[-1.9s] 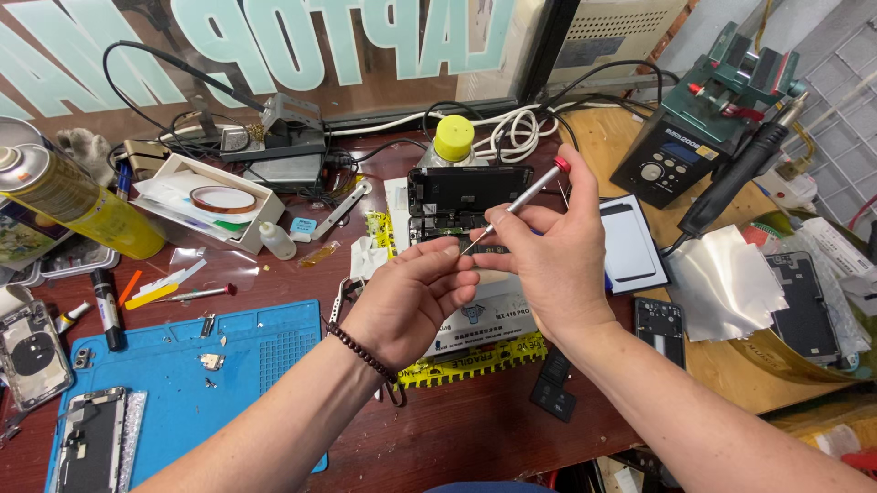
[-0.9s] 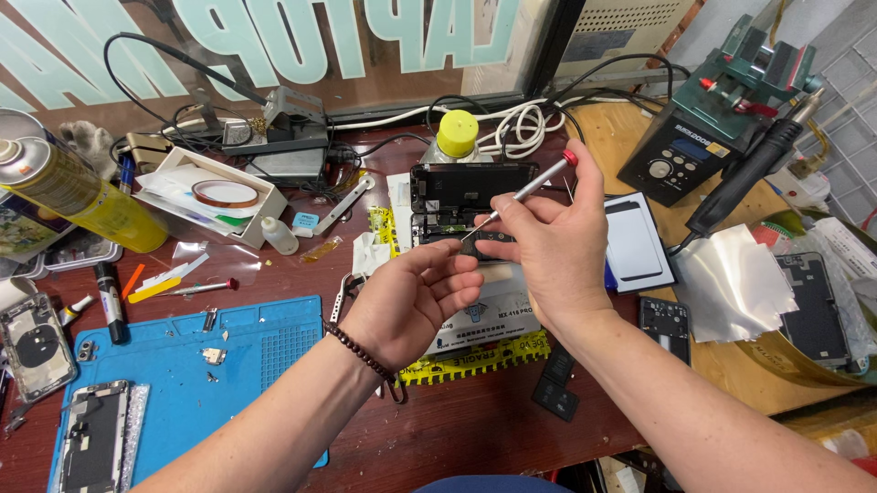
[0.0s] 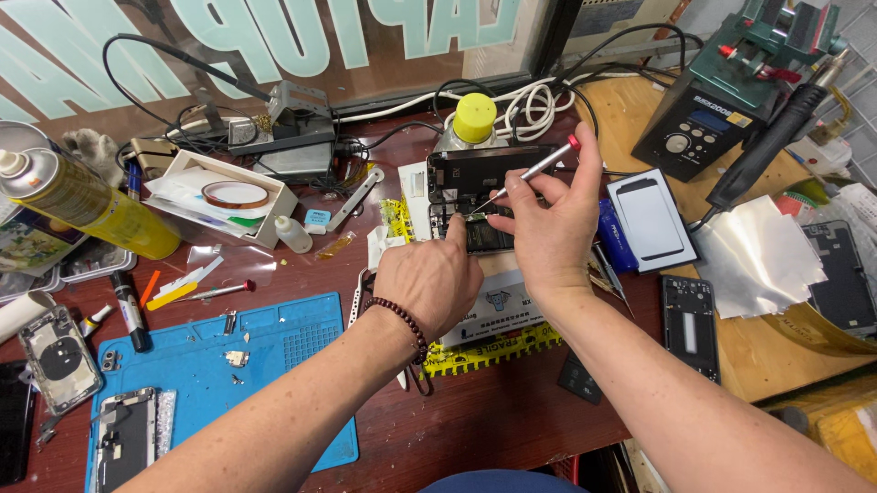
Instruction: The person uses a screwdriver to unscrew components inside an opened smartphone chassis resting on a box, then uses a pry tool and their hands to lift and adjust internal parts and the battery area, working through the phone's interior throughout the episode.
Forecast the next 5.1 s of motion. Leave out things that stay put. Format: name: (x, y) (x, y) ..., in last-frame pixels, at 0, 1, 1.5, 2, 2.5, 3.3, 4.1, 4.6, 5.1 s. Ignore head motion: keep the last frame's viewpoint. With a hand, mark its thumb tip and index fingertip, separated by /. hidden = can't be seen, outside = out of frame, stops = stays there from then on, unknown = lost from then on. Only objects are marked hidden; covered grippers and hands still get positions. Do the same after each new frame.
silver precision screwdriver with red cap: (526, 177) (555, 174) (561, 175) (553, 176) (543, 183) (520, 209) (496, 225) (494, 216) (503, 213)
small thin metal bracket: hidden hidden hidden (482, 218) (464, 254) hidden hidden hidden hidden
left hand: (467, 262)/(450, 223) (492, 256)/(482, 218) (498, 255)/(473, 237) (489, 239)/(470, 226) (485, 264)/(477, 254) (400, 227)/(407, 233) (415, 242)/(417, 247) (424, 250)/(424, 255) (422, 247)/(425, 254)
right hand: (510, 178)/(578, 127) (542, 177)/(612, 131) (546, 179)/(617, 134) (539, 179)/(609, 134) (529, 184)/(592, 145) (507, 214)/(497, 206) (478, 230)/(471, 218) (474, 217)/(478, 211) (480, 216)/(479, 207)

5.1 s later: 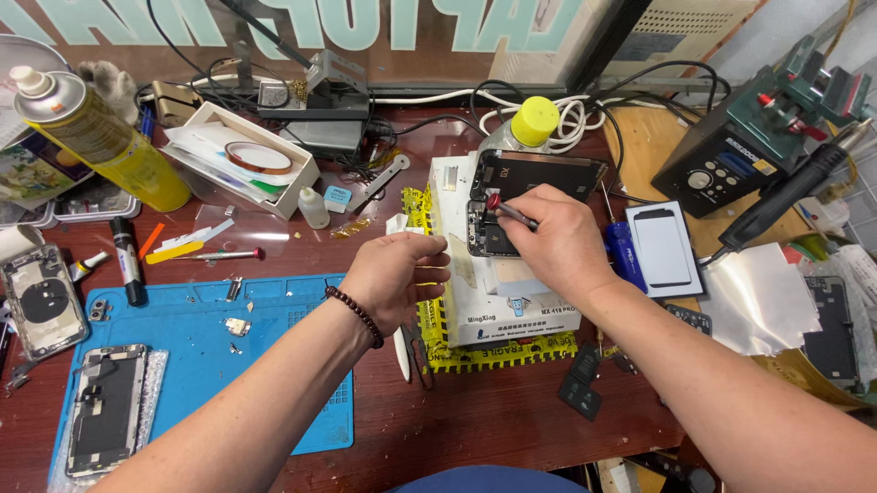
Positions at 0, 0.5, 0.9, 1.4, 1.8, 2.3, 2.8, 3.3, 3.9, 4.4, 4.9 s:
silver precision screwdriver with red cap: (526, 220) (522, 241) (519, 244) (514, 248) (512, 244) (512, 238) (552, 226) (538, 242) (532, 241) (556, 236) (591, 166)
left hand: (440, 241)/(441, 249) (436, 236)/(436, 244) (442, 234)/(442, 242) (444, 243)/(445, 249) (439, 245)/(439, 255) (441, 247)/(443, 257) (447, 257)/(446, 268) (493, 278)/(491, 280) (494, 275)/(494, 275) (492, 272)/(490, 272) (527, 229)/(520, 231)
right hand: (504, 220)/(503, 211) (513, 244)/(500, 225) (509, 252)/(498, 228) (508, 254)/(492, 228) (503, 249)/(492, 225) (501, 246)/(488, 223) (527, 225)/(526, 214) (524, 243)/(514, 225) (523, 245)/(514, 229) (536, 236)/(531, 218) (593, 162)/(599, 130)

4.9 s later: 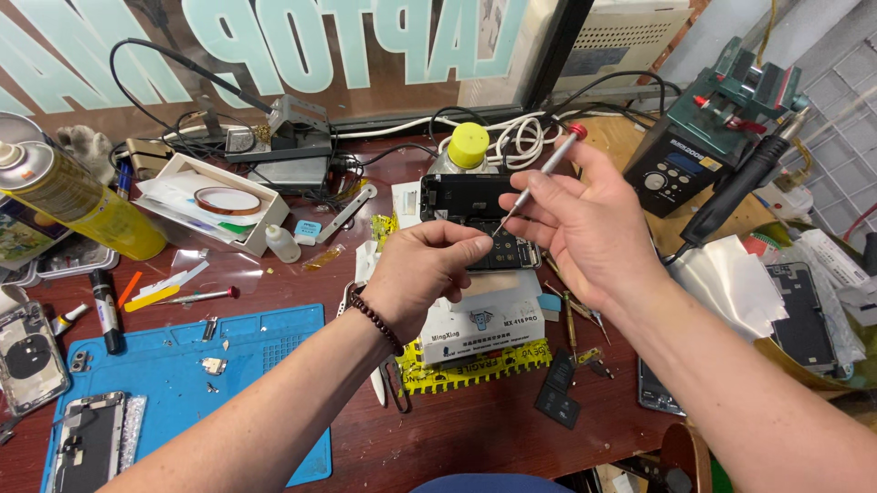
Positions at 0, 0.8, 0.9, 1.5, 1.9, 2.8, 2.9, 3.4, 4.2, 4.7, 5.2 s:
right hand: (536, 175)/(544, 145) (534, 180)/(597, 119) (532, 180)/(596, 118) (527, 184)/(588, 118) (525, 185)/(588, 115) (522, 190)/(580, 122) stops

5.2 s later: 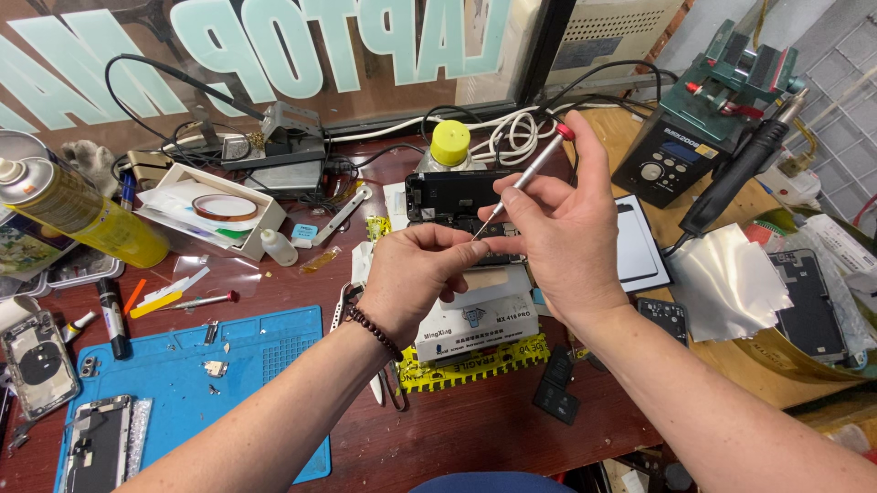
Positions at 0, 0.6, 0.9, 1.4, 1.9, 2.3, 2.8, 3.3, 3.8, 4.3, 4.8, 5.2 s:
silver precision screwdriver with red cap: (522, 183) (521, 184) (520, 183) (521, 183) (522, 184) (522, 184) (507, 182) (490, 191) (495, 200) (495, 199) (490, 198) (460, 199)
left hand: (481, 247)/(473, 252) (481, 248)/(474, 251) (480, 248)/(474, 252) (481, 246)/(475, 248) (479, 248)/(475, 252) (479, 247)/(476, 250) (445, 285)/(436, 248) (456, 298)/(435, 242) (459, 299)/(437, 243) (460, 298)/(440, 238) (460, 296)/(440, 246) (460, 293)/(439, 251)
right hand: (506, 190)/(562, 120) (508, 187)/(563, 120) (506, 191)/(559, 121) (509, 189)/(562, 121) (510, 189)/(563, 121) (511, 188)/(565, 121) (495, 196)/(562, 116) (477, 204)/(539, 138) (482, 208)/(547, 154) (483, 210)/(546, 152) (478, 210)/(528, 147) (459, 212)/(464, 157)

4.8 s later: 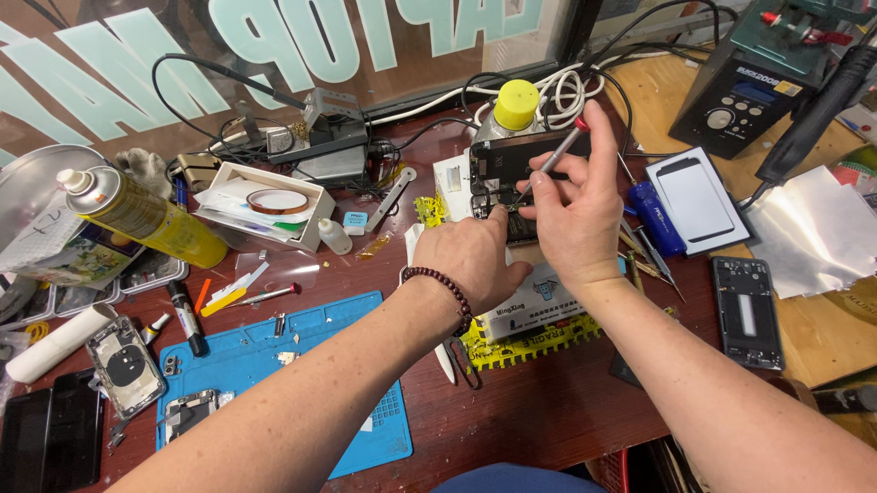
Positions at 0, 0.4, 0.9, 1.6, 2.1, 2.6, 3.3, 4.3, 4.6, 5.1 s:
silver precision screwdriver with red cap: (550, 164) (524, 167) (526, 170) (515, 169) (516, 167) (522, 166) (573, 198) (573, 183) (572, 181) (550, 154)
left hand: (525, 270)/(496, 221) (523, 267)/(496, 226) (523, 267)/(495, 228) (523, 266)/(494, 234) (523, 265)/(495, 231) (523, 265)/(494, 231) (521, 238)/(514, 244) (522, 244)/(504, 226) (522, 244)/(503, 231) (498, 233)/(487, 234)
right hand: (536, 179)/(590, 105) (522, 182)/(527, 121) (514, 168)/(512, 145) (519, 175)/(504, 161) (523, 174)/(495, 151) (521, 175)/(508, 157) (593, 185)/(583, 190) (564, 172)/(554, 184) (564, 172)/(554, 184) (543, 144)/(532, 158)

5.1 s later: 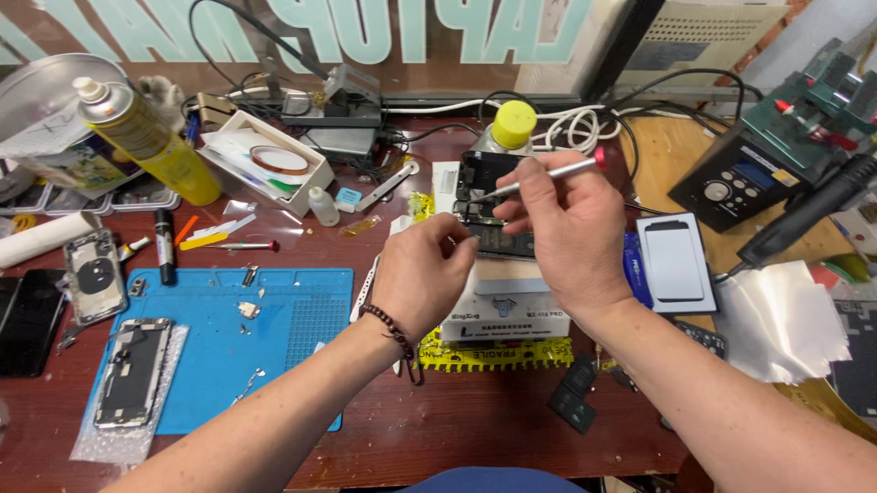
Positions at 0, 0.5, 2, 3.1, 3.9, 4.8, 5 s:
silver precision screwdriver with red cap: (534, 179) (451, 197) (497, 199) (588, 170) (618, 195) (585, 177) (585, 176)
left hand: (472, 243)/(463, 241) (323, 294)/(324, 279) (384, 272)/(380, 256) (498, 225)/(511, 221) (495, 243)/(503, 236) (498, 229)/(511, 230) (498, 227)/(512, 231)
right hand: (529, 168)/(518, 179) (441, 182)/(437, 201) (493, 180)/(481, 198) (566, 177)/(653, 101) (599, 197)/(685, 149) (562, 190)/(652, 114) (561, 189)/(652, 112)

